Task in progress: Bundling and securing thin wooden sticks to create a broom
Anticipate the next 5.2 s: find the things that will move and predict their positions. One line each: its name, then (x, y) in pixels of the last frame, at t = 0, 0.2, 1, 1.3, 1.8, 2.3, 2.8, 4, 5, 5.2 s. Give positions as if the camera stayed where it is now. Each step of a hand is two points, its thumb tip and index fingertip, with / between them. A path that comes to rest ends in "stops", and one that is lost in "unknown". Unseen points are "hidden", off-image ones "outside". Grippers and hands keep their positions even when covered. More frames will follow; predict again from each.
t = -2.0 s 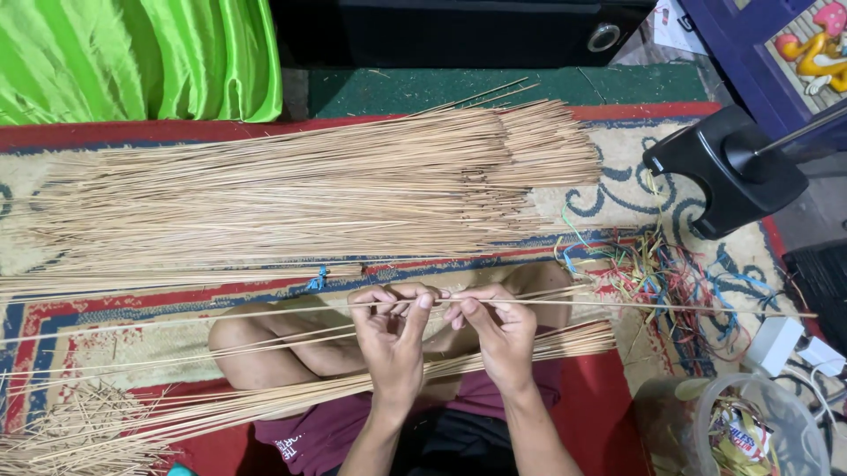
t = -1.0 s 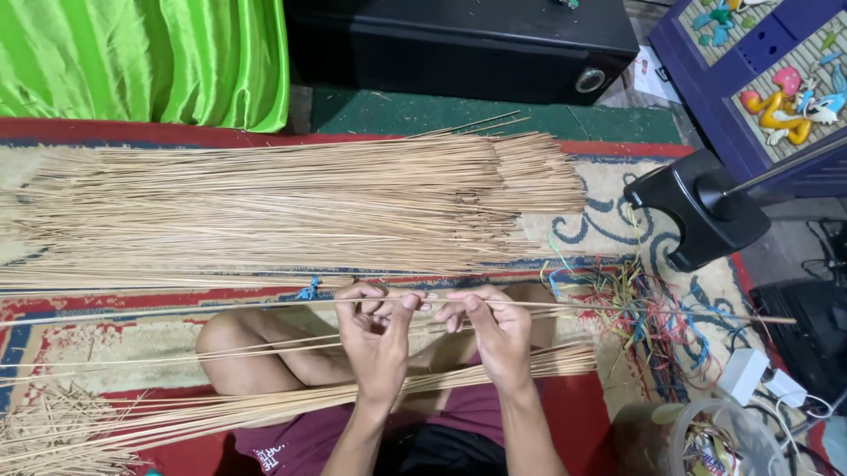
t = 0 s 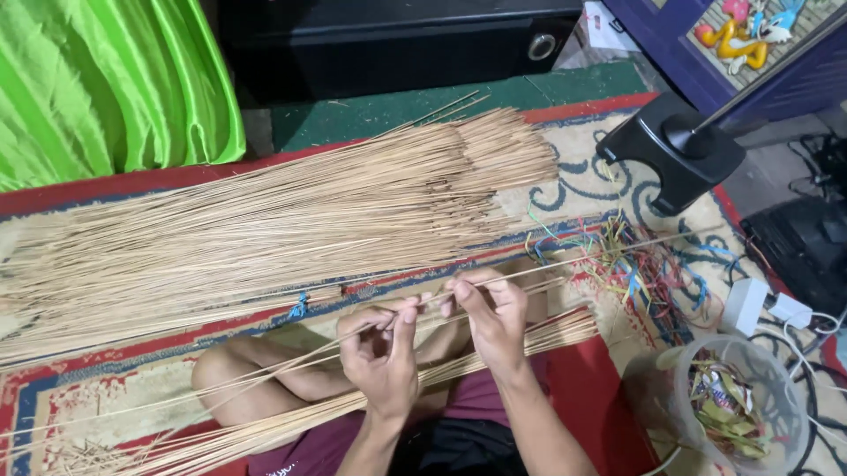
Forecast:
single long thin wooden stick: (371, 325) (376, 312) (335, 318) (326, 326) (340, 325) (348, 339) (338, 315) (349, 314) (338, 318) (338, 321)
left hand: (411, 313)/(387, 316) (406, 307)/(387, 307) (400, 303)/(383, 303) (398, 310)/(382, 310) (405, 310)/(391, 313) (417, 311)/(405, 313) (364, 299)/(393, 305) (368, 300)/(359, 309) (370, 304)/(357, 313) (387, 299)/(370, 309)
right hand: (457, 286)/(452, 287) (455, 291)/(453, 276) (454, 291)/(453, 279) (442, 298)/(444, 284) (436, 301)/(443, 305) (456, 291)/(456, 297) (452, 296)/(449, 298) (439, 304)/(432, 307) (441, 293)/(421, 294) (433, 293)/(424, 297)

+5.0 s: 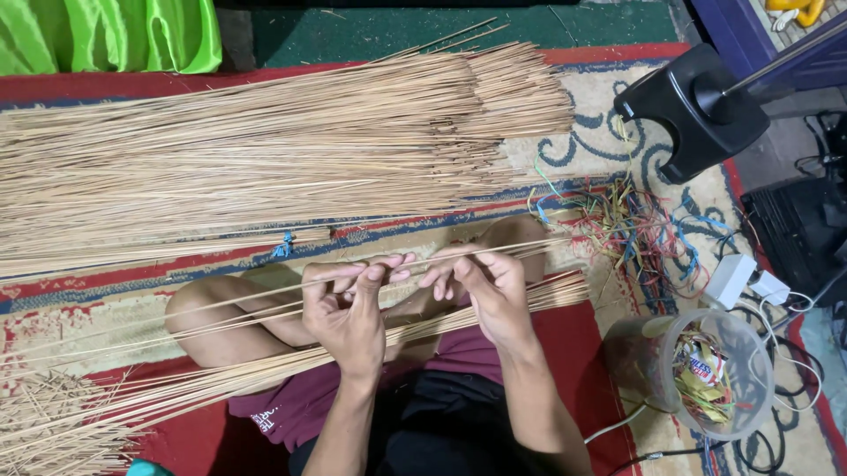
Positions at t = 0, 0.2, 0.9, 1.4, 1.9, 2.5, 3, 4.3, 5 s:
single long thin wooden stick: (337, 278) (337, 280) (337, 287) (338, 273) (353, 264) (334, 254) (320, 294) (345, 272) (327, 278)
left hand: (374, 265)/(359, 273) (395, 261)/(375, 271) (395, 265)/(381, 276) (377, 260)/(363, 265) (404, 260)/(382, 255) (367, 260)/(363, 269) (395, 270)/(414, 277) (403, 265)/(376, 247) (413, 265)/(374, 244)
right hand: (456, 259)/(430, 256) (444, 256)/(432, 259) (440, 266)/(429, 269) (430, 305)/(432, 321) (472, 243)/(448, 245) (522, 232)/(496, 232) (466, 246)/(453, 269) (460, 249)/(445, 253) (452, 259)/(445, 258)

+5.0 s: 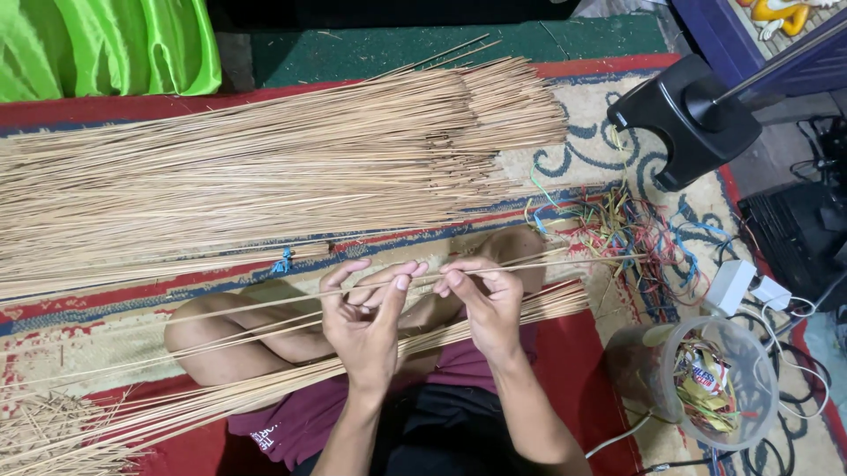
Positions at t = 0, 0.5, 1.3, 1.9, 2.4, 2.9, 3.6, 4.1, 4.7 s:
single long thin wooden stick: (324, 294) (319, 286) (314, 295) (312, 301) (305, 288) (300, 300) (290, 291) (285, 306) (291, 317)
left hand: (410, 278)/(370, 258) (409, 271)/(371, 254) (394, 279)/(363, 267) (399, 282)/(374, 272) (388, 278)/(366, 270) (407, 280)/(378, 271) (394, 275)/(363, 266) (405, 279)/(373, 270) (394, 280)/(378, 280)
right hand: (448, 271)/(441, 270) (448, 264)/(435, 267) (472, 264)/(459, 264) (466, 267)/(451, 271) (457, 280)/(449, 287) (471, 272)/(455, 273) (454, 283)/(448, 276) (466, 270)/(449, 276) (458, 272)/(447, 272)

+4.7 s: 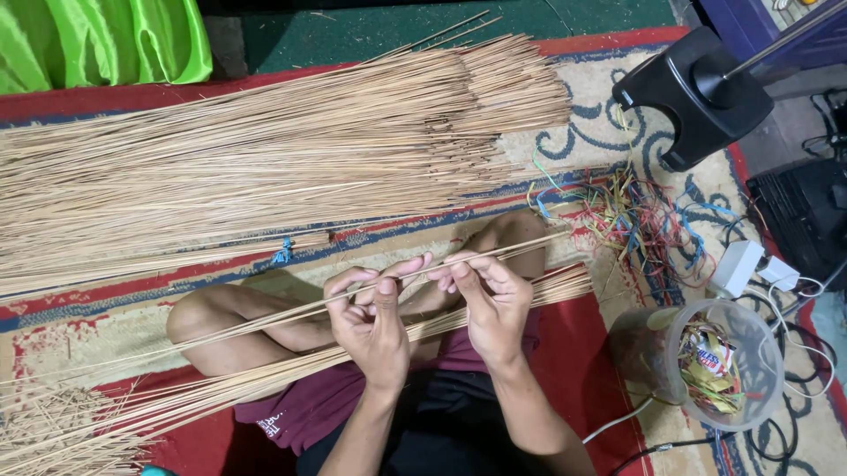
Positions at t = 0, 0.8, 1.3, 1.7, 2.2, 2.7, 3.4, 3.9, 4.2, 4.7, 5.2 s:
single long thin wooden stick: (285, 313) (281, 293) (278, 298) (264, 299) (264, 296) (265, 302) (257, 325) (256, 294) (256, 309) (241, 307) (237, 303)
left hand: (389, 274)/(373, 274) (374, 266)/(361, 266) (376, 269)/(363, 271) (362, 269)/(351, 271) (377, 264)/(364, 266) (383, 266)/(368, 268) (389, 267)/(382, 276) (360, 263)/(347, 262) (398, 268)/(374, 264) (384, 272)/(358, 271) (385, 273)/(351, 269)
right hand: (456, 264)/(444, 264) (447, 262)/(441, 262) (446, 274)/(435, 277) (436, 266)/(425, 277) (429, 265)/(425, 268) (427, 258)/(421, 259) (439, 258)/(433, 260) (457, 256)/(448, 232) (423, 262)/(423, 261) (421, 275)/(419, 258) (448, 254)/(444, 254)

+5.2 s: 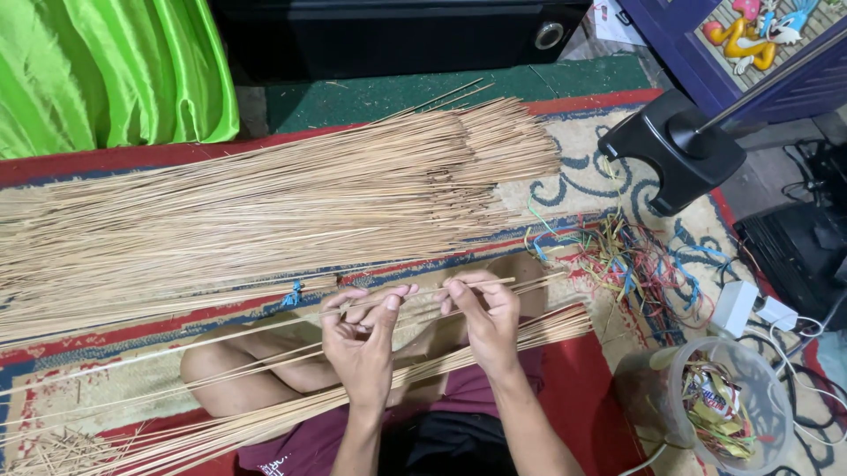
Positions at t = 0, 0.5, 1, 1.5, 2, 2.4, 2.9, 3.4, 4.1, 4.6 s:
single long thin wooden stick: (262, 328) (257, 328) (256, 315) (251, 311) (248, 318) (245, 340) (286, 294) (286, 348) (294, 344) (294, 343)
small bunch of a few thin wooden sticks: (285, 357) (285, 357) (285, 357) (285, 357) (285, 357) (285, 357) (285, 357) (285, 357) (308, 345) (308, 345)
left hand: (395, 300)/(365, 297) (404, 298)/(365, 287) (413, 295)/(383, 280) (387, 296)/(363, 284) (408, 301)/(388, 289) (407, 302)/(395, 292) (247, 300)/(233, 291) (360, 311)/(352, 279) (373, 333)/(375, 335) (377, 329)/(375, 324)
right hand: (452, 285)/(448, 285) (465, 286)/(453, 288) (459, 287)/(453, 298) (475, 297)/(457, 286) (457, 290)/(453, 298) (480, 293)/(470, 295) (516, 266)/(511, 266) (511, 289)/(517, 284) (505, 293)/(501, 288) (507, 290)/(504, 282)

